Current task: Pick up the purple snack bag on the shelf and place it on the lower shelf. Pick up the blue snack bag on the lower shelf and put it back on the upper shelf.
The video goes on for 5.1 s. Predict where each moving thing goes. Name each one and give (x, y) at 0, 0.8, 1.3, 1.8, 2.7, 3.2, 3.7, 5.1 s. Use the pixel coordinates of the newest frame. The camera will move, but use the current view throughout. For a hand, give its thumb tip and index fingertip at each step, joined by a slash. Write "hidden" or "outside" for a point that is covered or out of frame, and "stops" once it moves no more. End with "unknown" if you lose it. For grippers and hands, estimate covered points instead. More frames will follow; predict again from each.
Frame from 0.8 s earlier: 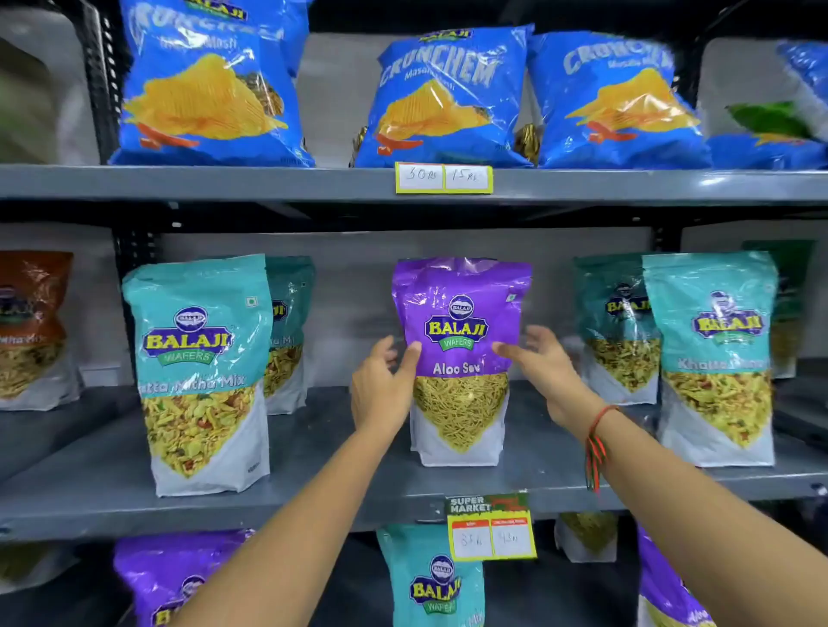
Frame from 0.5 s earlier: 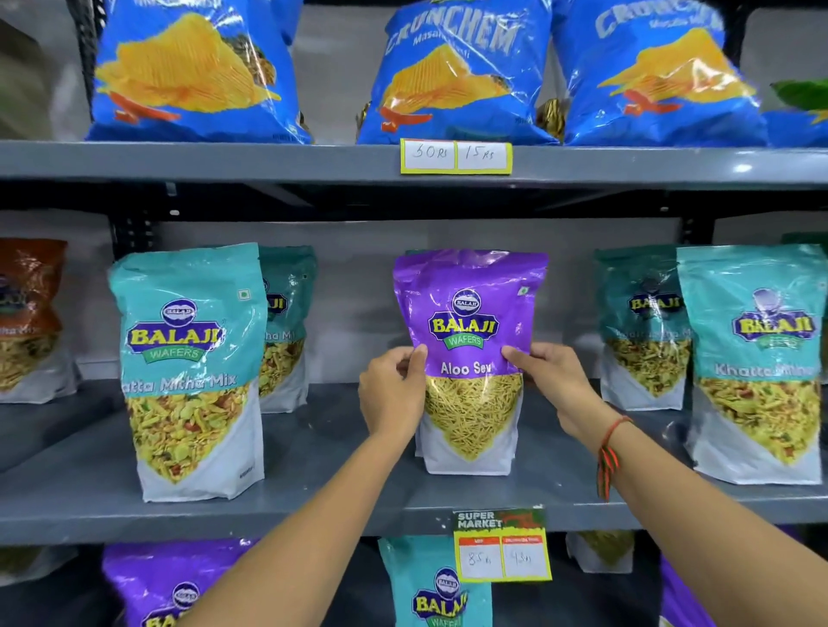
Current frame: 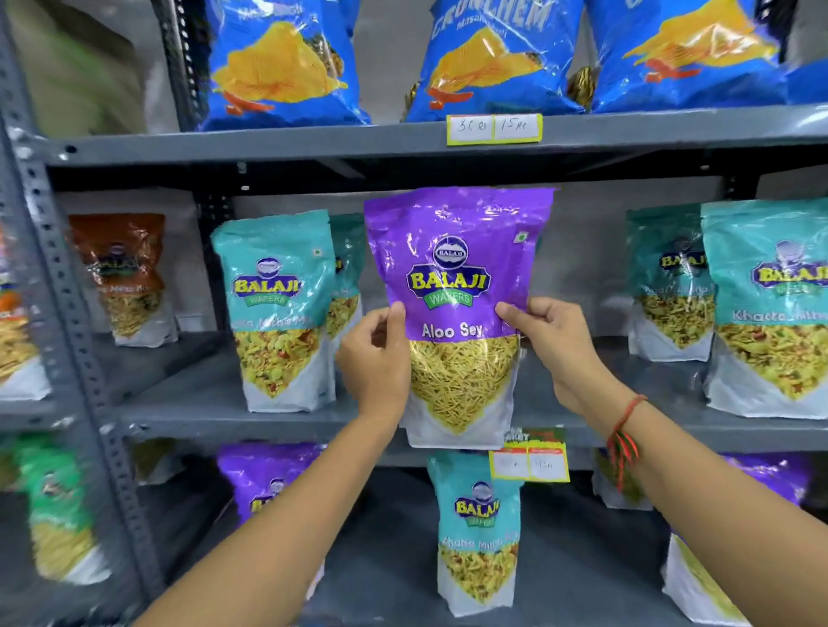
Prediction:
purple Aloo Sev snack bag: (457, 319) (354, 547) (368, 529) (371, 521) (384, 520) stops
teal Khatta Mitha snack bag: (477, 533) (477, 533) (477, 533) (477, 533) (481, 546) (509, 618) (503, 335) (508, 319)
left hand: (396, 305)/(407, 321) (303, 534)/(300, 575) (334, 528)/(335, 547) (364, 522)/(355, 513) (449, 542)/(450, 565) outside (453, 314)/(461, 318) (506, 399)/(478, 376)
right hand: (494, 306)/(493, 315) (387, 533)/(410, 546) (401, 524)/(408, 543) (424, 531)/(422, 514) (520, 538)/(518, 553) (563, 615)/outside (563, 313)/(572, 348) (532, 399)/(534, 363)

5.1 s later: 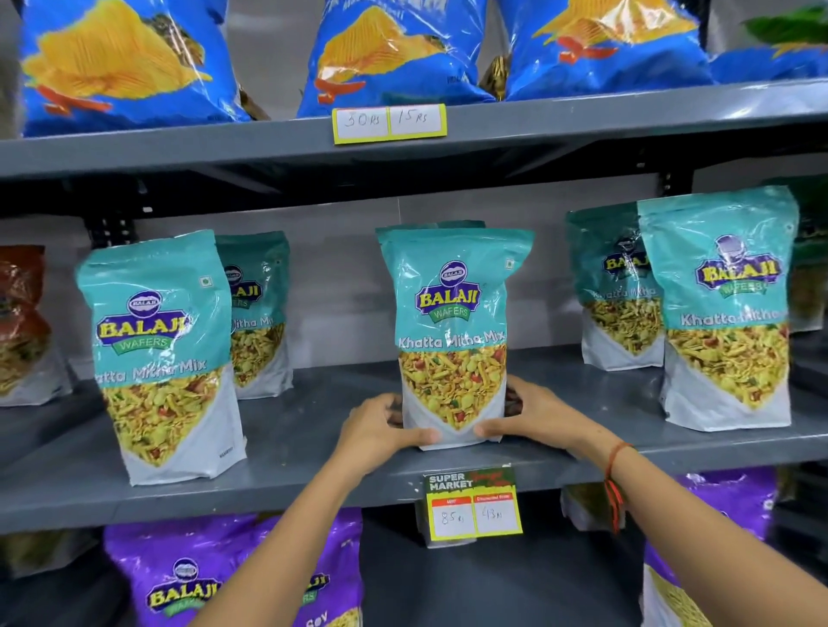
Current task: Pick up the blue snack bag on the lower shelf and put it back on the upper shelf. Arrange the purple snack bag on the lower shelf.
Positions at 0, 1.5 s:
purple Aloo Sev snack bag: (326, 588) (311, 598)
teal Khatta Mitha snack bag: (452, 337) (486, 320)
left hand: (443, 439)/(415, 409) outside
right hand: (474, 435)/(476, 389) outside

